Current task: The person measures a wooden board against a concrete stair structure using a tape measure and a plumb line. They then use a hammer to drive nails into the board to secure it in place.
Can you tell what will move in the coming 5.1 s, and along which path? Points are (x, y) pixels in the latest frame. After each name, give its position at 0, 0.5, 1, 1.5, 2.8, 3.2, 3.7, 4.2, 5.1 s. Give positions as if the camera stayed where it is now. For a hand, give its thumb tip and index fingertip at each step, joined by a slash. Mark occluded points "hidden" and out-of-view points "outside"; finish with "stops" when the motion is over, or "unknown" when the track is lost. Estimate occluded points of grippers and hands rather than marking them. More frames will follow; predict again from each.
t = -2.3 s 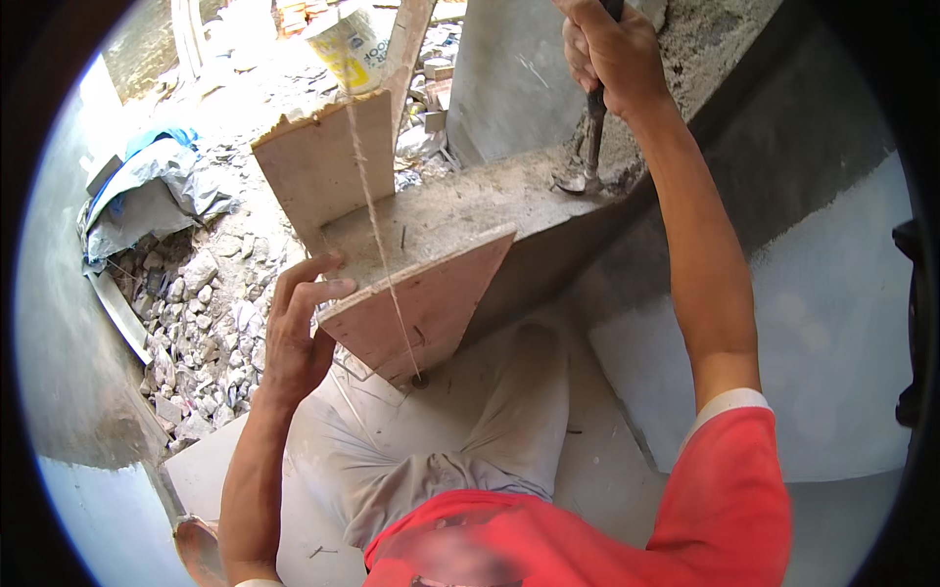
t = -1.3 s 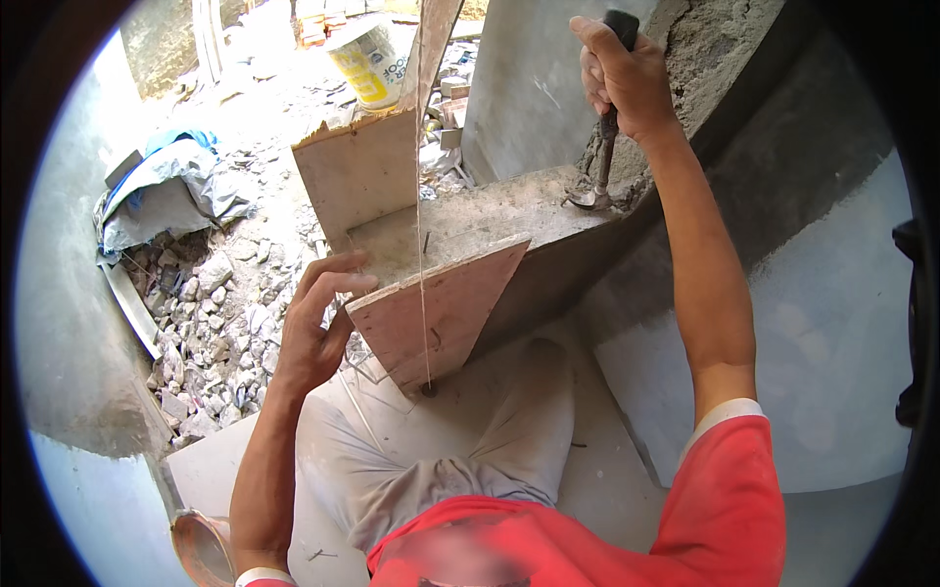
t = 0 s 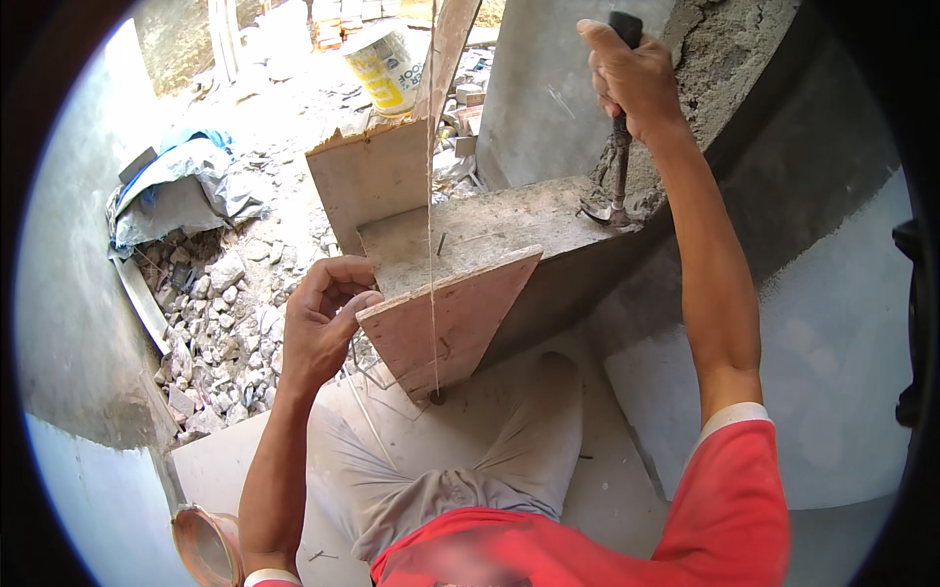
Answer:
claw hammer with black grip: (621, 135) (628, 137) (629, 136) (635, 135) (637, 137) (635, 134) (626, 129) (644, 136) (647, 142)
left hand: (374, 296)/(367, 268) (378, 274)/(361, 250) (378, 255)/(365, 244) (374, 232)/(372, 239) (366, 234)/(373, 241) (366, 226)/(372, 233) (367, 233)/(375, 243) (372, 239)/(375, 246) (374, 247)/(373, 255)
right hand: (580, 29)/(612, 65) (596, 30)/(625, 71) (601, 32)/(632, 68) (616, 26)/(638, 71) (612, 23)/(645, 71) (620, 28)/(651, 70) (605, 27)/(635, 67) (630, 29)/(656, 73) (646, 45)/(670, 89)

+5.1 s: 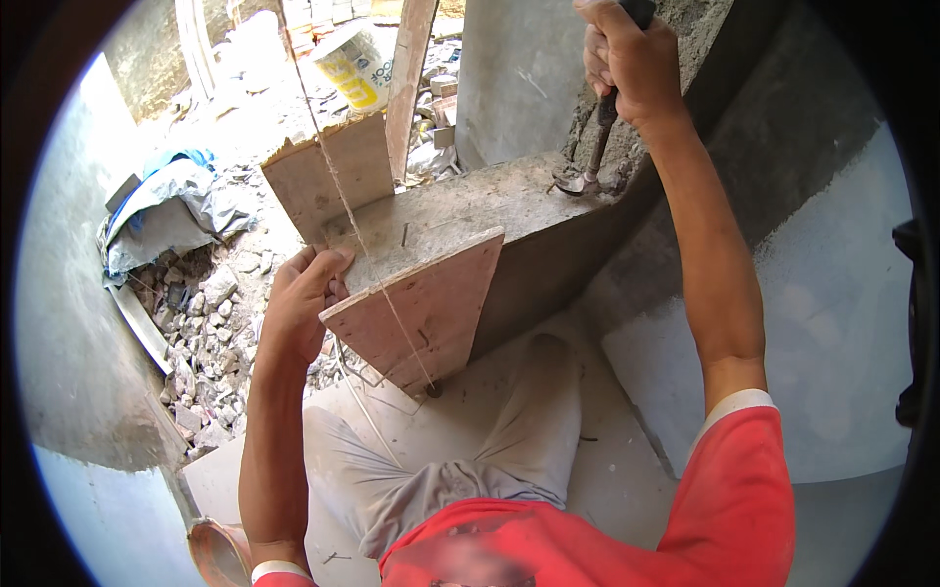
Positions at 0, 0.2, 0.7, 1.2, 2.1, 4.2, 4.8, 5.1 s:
claw hammer with black grip: (608, 109) (625, 115) (630, 118) (585, 101) (636, 121) (608, 88) (625, 81) (634, 78)
short cement-stained wooden board with nails: (455, 210) (457, 210) (455, 208) (458, 208) (454, 209) (458, 192) (456, 168) (457, 173)
left hand: (343, 247)/(344, 255) (344, 250)/(348, 257) (341, 249)/(345, 254) (343, 250)/(347, 256) (340, 237)/(340, 244) (341, 190)/(342, 198) (346, 109)/(360, 120) (337, 115)/(346, 130)
right hand: (594, 9)/(625, 51) (620, 7)/(647, 54) (641, 20)/(658, 66) (565, 5)/(599, 52) (637, 7)/(662, 58) outside/(595, 16) outside/(621, 3) outside/(637, 2)

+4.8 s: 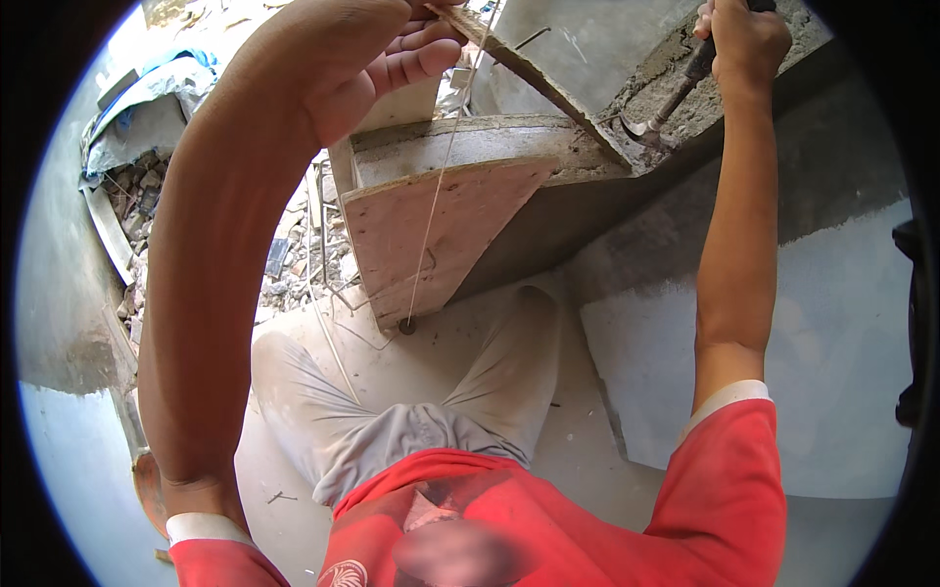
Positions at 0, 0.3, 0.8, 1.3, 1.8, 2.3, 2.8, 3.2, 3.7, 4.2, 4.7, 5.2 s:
claw hammer with black grip: (699, 68) (708, 69) (739, 31) hidden outside (658, 63) (629, 320) (446, 389) (294, 354) (295, 344) (257, 369) (271, 354)
short cement-stained wooden board with nails: (538, 81) (540, 84) (498, 34) outside outside (184, 182) (230, 330) (225, 336) (214, 351) (209, 347) (219, 331) (226, 344)
left hand: outside/(449, 4) outside/(433, 7) outside outside outside (159, 205)/(158, 193) (213, 358)/(207, 345) (206, 362)/(195, 360) (196, 389)/(203, 377) (189, 396)/(200, 370) (194, 383)/(208, 359) (203, 394)/(215, 369)

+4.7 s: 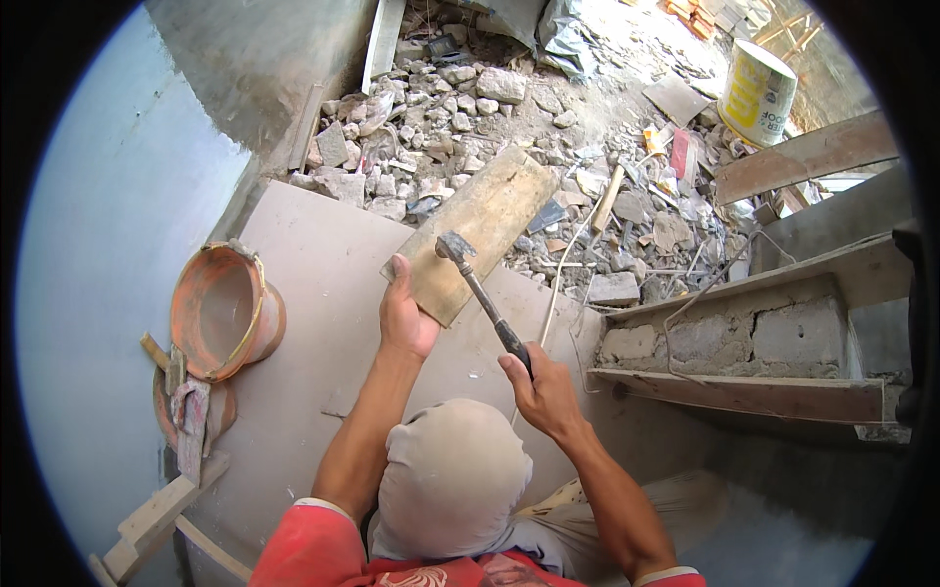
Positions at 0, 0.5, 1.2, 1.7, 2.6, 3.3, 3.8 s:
claw hammer with black grip: (495, 316) (517, 313) (539, 272) (575, 270) (620, 235) (559, 243) (536, 257)
short cement-stained wooden board with nails: (474, 233) (464, 251) (466, 293) (457, 268) (451, 274) (457, 282) (455, 284)
left hand: (394, 253)/(425, 243) (390, 271)/(420, 259) (448, 278)/(446, 268) (460, 238)/(460, 231) (453, 255)/(451, 242) (454, 267)/(454, 253) (453, 273)/(452, 258)
right hand: (502, 357)/(517, 361) (515, 352)/(526, 365) (493, 321)/(510, 328) (540, 305)/(554, 310) (586, 305)/(583, 312) (556, 289)/(567, 301) (539, 295)/(557, 307)

